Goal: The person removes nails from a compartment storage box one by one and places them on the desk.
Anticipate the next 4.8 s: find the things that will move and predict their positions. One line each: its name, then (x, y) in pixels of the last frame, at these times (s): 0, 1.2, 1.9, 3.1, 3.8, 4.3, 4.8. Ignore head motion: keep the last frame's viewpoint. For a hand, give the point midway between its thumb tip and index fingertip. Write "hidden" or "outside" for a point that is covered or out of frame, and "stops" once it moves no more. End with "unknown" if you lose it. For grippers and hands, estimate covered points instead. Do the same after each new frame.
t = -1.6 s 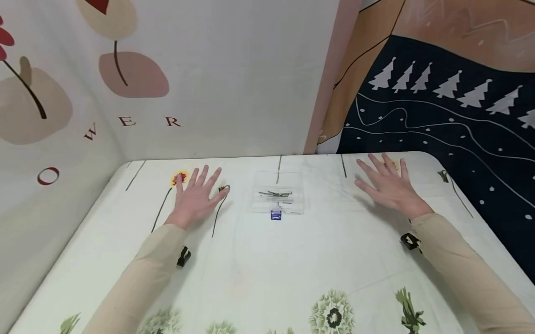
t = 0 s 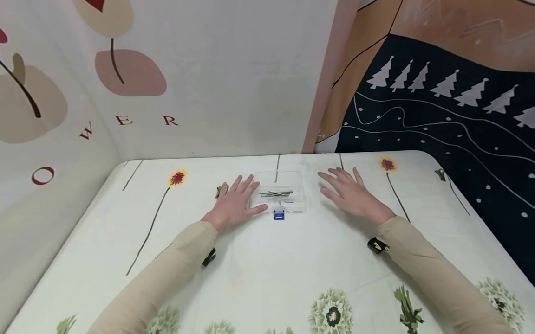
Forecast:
metal nail: hidden hidden hidden (285, 196) (296, 192) (310, 189) (328, 185)
left hand: (255, 194) (265, 199) stops
right hand: (314, 181) (286, 197) (282, 195) (281, 195) (293, 191) (307, 188) (325, 184)

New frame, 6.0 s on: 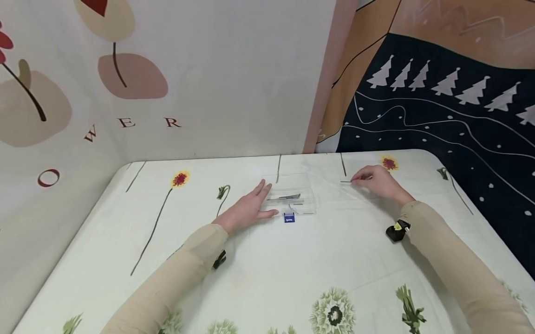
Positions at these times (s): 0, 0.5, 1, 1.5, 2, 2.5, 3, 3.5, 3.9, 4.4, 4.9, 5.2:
right hand: (347, 182) (347, 178) (347, 175) (347, 172) (340, 173) (329, 174) (314, 181) (298, 189) (289, 195) (287, 192) (287, 197) (287, 198)

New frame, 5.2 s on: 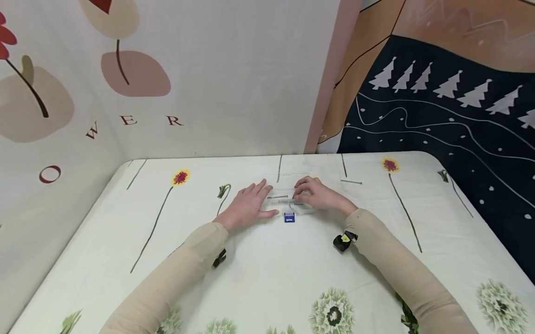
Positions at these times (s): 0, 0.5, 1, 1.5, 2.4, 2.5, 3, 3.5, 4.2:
metal nail: hidden (289, 199) (292, 195) (299, 191) (317, 188) (321, 187) (333, 183) (343, 181) (355, 183)
right hand: (288, 198) (289, 198) (292, 194) (299, 191) (317, 189) (320, 188) (333, 183) (344, 180) (354, 183)

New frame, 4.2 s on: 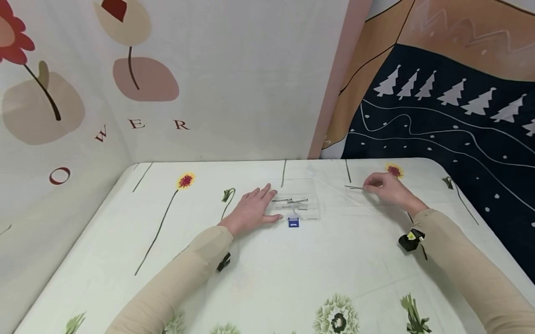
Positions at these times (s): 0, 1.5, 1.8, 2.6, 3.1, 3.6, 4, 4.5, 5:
right hand: (358, 188) (362, 184) (360, 183) (334, 186) (317, 189) (304, 195) (299, 203) stops

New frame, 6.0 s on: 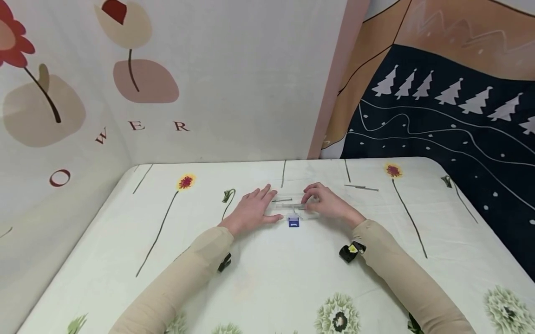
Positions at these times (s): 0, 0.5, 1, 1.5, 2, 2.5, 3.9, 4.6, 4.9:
metal nail: (299, 204) (302, 203) (308, 200) (322, 196) (331, 197) (344, 192) (358, 187) (360, 191) (360, 191)
right hand: (298, 206) (300, 205) (306, 201) (317, 198) (326, 198) (342, 193) (354, 186) (352, 185) (345, 185)

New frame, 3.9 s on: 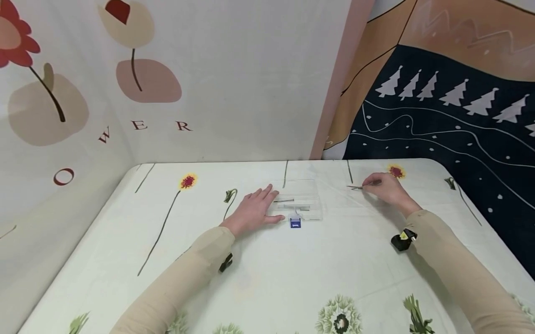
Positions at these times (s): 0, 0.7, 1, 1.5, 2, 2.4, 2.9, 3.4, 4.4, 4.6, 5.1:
right hand: (357, 187) (355, 186) (348, 186) (327, 193) (309, 194) (295, 195) (289, 203) (288, 207) (290, 206) (291, 205) (297, 200)

